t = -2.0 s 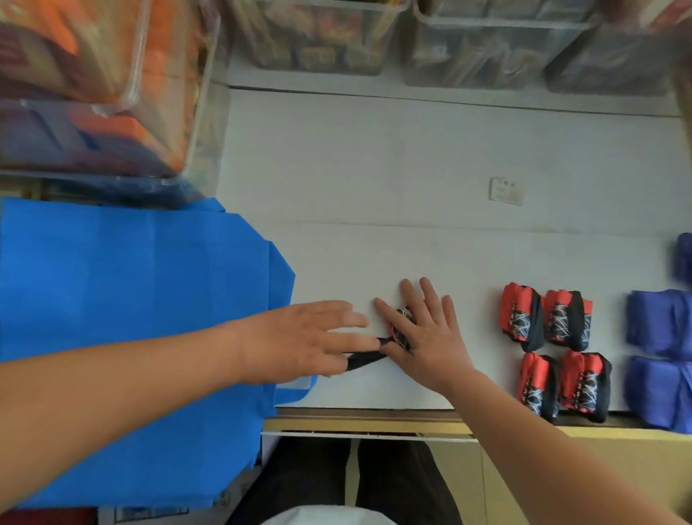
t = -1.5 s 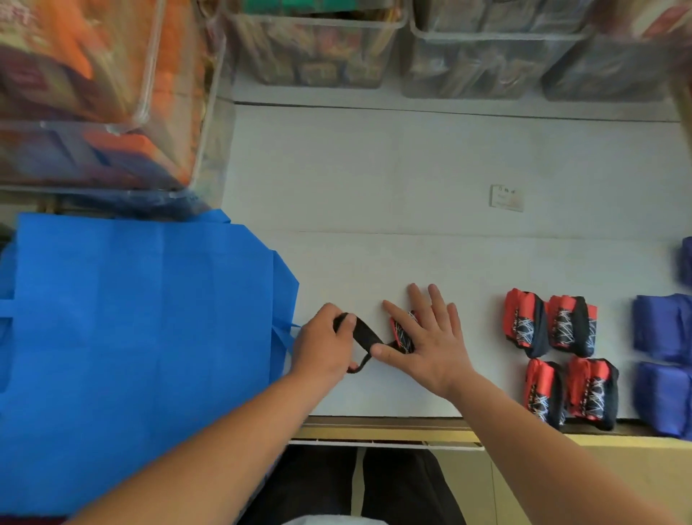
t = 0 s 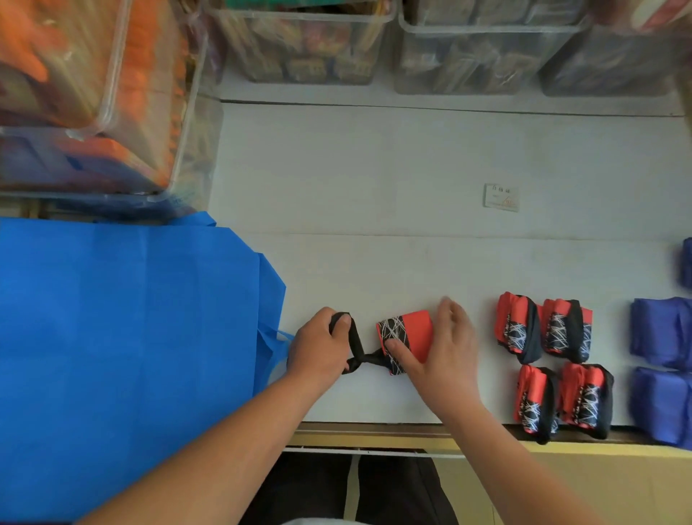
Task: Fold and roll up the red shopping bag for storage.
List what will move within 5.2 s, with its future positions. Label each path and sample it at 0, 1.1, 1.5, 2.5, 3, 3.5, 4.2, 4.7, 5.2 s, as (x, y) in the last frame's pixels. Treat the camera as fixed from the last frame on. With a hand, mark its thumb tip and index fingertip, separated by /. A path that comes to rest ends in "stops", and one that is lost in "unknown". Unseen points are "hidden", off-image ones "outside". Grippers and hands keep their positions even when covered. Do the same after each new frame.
red shopping bag with black handles: (405, 340) (526, 358) (532, 351) (519, 374) (517, 387) (529, 389) (575, 358) (489, 389) (500, 387)
left hand: (344, 314)/(344, 331) (483, 303)/(495, 291) (485, 312)/(489, 341) (490, 342)/(495, 345) (484, 352)/(497, 352) (477, 345)/(509, 357) (538, 351)/(535, 321) (481, 383)/(475, 377) (480, 376)/(471, 375)
right hand: (396, 335)/(437, 305) (501, 368)/(513, 356) (505, 357)/(520, 340) (509, 377)/(499, 352) (499, 389)/(501, 361) (518, 396)/(524, 381) (600, 324)/(582, 314) (568, 373)/(566, 346) (540, 374)/(533, 326)

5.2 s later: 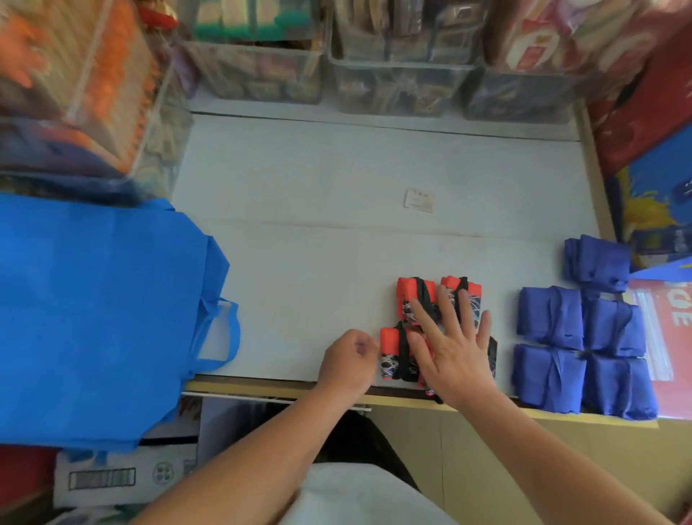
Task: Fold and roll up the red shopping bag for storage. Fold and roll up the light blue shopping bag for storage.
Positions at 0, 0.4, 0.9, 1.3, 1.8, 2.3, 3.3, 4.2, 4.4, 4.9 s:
light blue shopping bag: (95, 319) (95, 319) (116, 309) (143, 310) (130, 318) (169, 285) (275, 206) (275, 236) (258, 246) (281, 255)
left hand: (375, 338)/(372, 340) (157, 321)/(153, 336) (90, 375)/(67, 365) (44, 383)/(9, 374) (68, 336)/(77, 340) (116, 276)/(115, 235) (205, 290)/(202, 272) (188, 280)/(189, 287) (156, 244)/(162, 251) (246, 250)/(253, 222)
right hand: (414, 333)/(415, 297) (222, 322)/(233, 316) (171, 361)/(193, 350) (212, 317)/(235, 304) (150, 442)/(162, 365) (218, 226)/(219, 122) (305, 260)/(310, 241) (294, 319)/(308, 288) (328, 284)/(327, 287) (347, 233)/(363, 237)

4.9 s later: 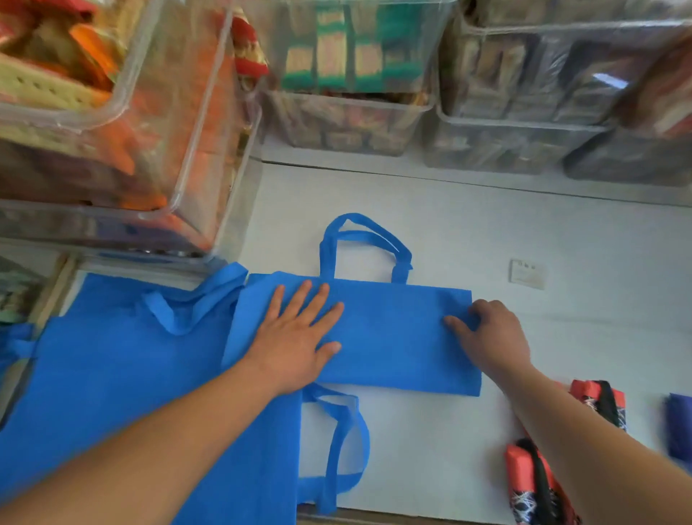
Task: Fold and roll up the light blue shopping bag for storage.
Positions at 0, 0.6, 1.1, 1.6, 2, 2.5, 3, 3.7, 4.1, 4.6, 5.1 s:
light blue shopping bag: (362, 333) (355, 333) (364, 316) (365, 312) (390, 293) (389, 336) (392, 337) (392, 299) (392, 303) (393, 305) (405, 312)
left hand: (338, 341)/(338, 300) (296, 375)/(301, 357) (304, 300)/(288, 293) (309, 305)/(295, 295) (325, 303)/(315, 289) (369, 400)/(374, 372) (375, 404)/(375, 402) (380, 285)/(375, 315) (370, 327)/(377, 275) (376, 352)/(392, 320) (394, 328)/(391, 321)
right hand: (451, 317)/(469, 321) (385, 349)/(396, 309) (441, 297)/(451, 292) (436, 285)/(454, 288) (469, 228)/(484, 225) (370, 336)/(367, 302) (375, 348)/(375, 318) (400, 291)/(414, 304) (401, 293)/(416, 235) (376, 259)/(378, 247) (392, 282)/(393, 272)

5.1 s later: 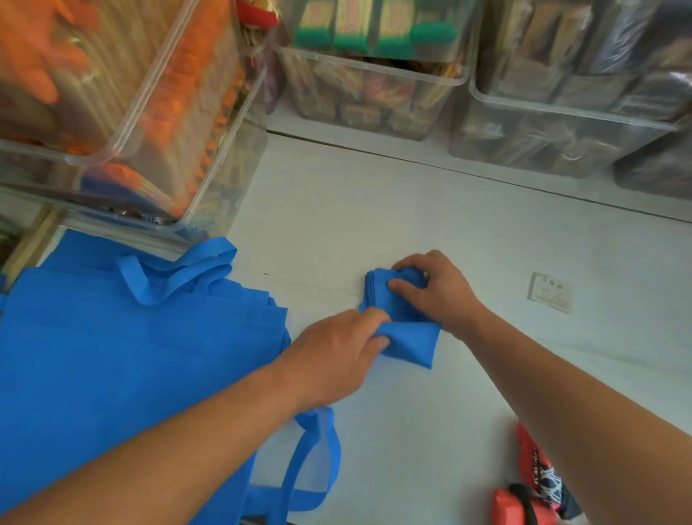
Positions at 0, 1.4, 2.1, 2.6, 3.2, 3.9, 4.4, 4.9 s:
light blue shopping bag: (400, 317) (393, 334) (391, 337) (399, 322) (408, 318) (399, 317) (423, 371) (399, 363)
left hand: (382, 334)/(381, 326) (408, 379)/(405, 332) (376, 382)/(390, 374) (394, 303)/(385, 303) (401, 311)/(396, 275) (408, 332)/(386, 275) (420, 361)/(423, 331) (349, 417)/(351, 400)
right hand: (391, 281)/(394, 270) (389, 296)/(403, 281) (388, 293)/(402, 280) (408, 284)/(405, 286) (414, 288)/(407, 285) (409, 286)/(412, 281) (442, 350)/(435, 321) (404, 353)/(408, 329)

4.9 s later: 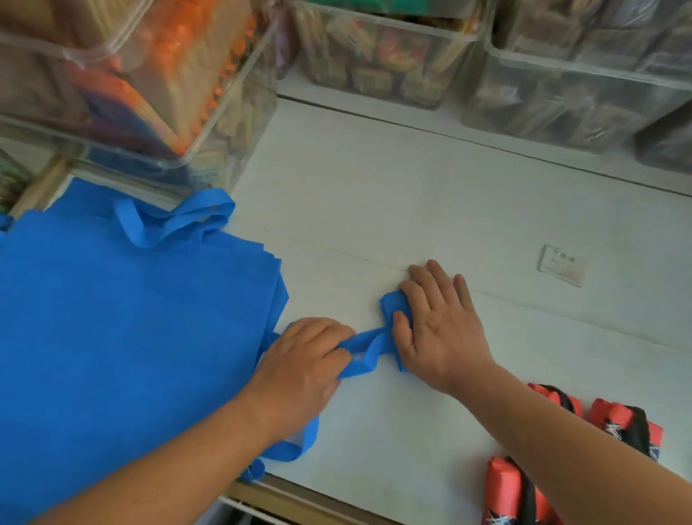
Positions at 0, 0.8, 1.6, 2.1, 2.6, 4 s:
light blue shopping bag: (397, 325) (395, 322) (385, 322) (383, 323) (385, 321) (385, 316)
left hand: (342, 375)/(345, 359) (307, 300)/(302, 320) (290, 387)/(293, 376) (316, 372)/(301, 365) (292, 333)/(295, 337) (346, 316)/(329, 337)
right hand: (402, 313)/(408, 293) (370, 331)/(397, 282) (363, 318)/(376, 276) (361, 320)/(374, 277) (361, 321)/(374, 279) (370, 321)/(376, 287)

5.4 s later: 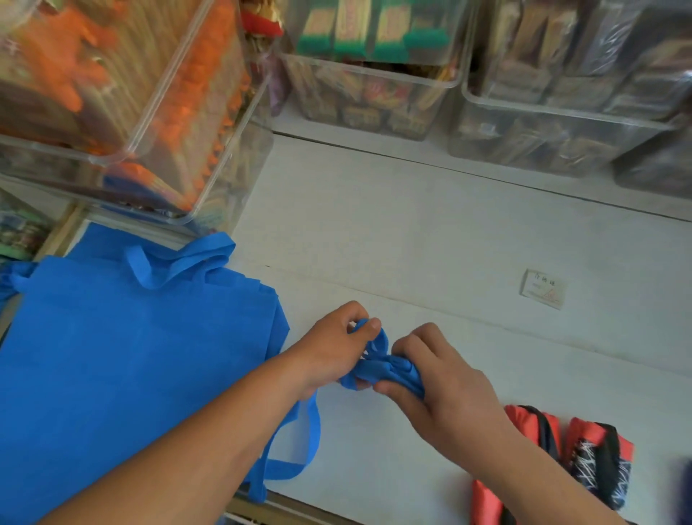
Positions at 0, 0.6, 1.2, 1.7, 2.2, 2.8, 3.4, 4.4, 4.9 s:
light blue shopping bag: (387, 368) (424, 365) (469, 484) (407, 493) (344, 441) (351, 444) (359, 475) (387, 470) (338, 487)
left hand: (378, 317)/(369, 335) (405, 324)/(410, 338) (503, 458)/(469, 436) (390, 466)/(397, 443) (337, 408)/(333, 352) (329, 403)/(337, 389) (356, 391)/(359, 412) (358, 385)/(377, 394) (345, 445)/(348, 417)
right hand: (380, 382)/(396, 367) (414, 370)/(419, 359) (442, 476)/(467, 460) (407, 497)/(394, 480) (346, 429)/(367, 427) (349, 404)/(364, 392) (354, 427)/(355, 411) (364, 433)/(371, 423) (357, 431)/(350, 434)

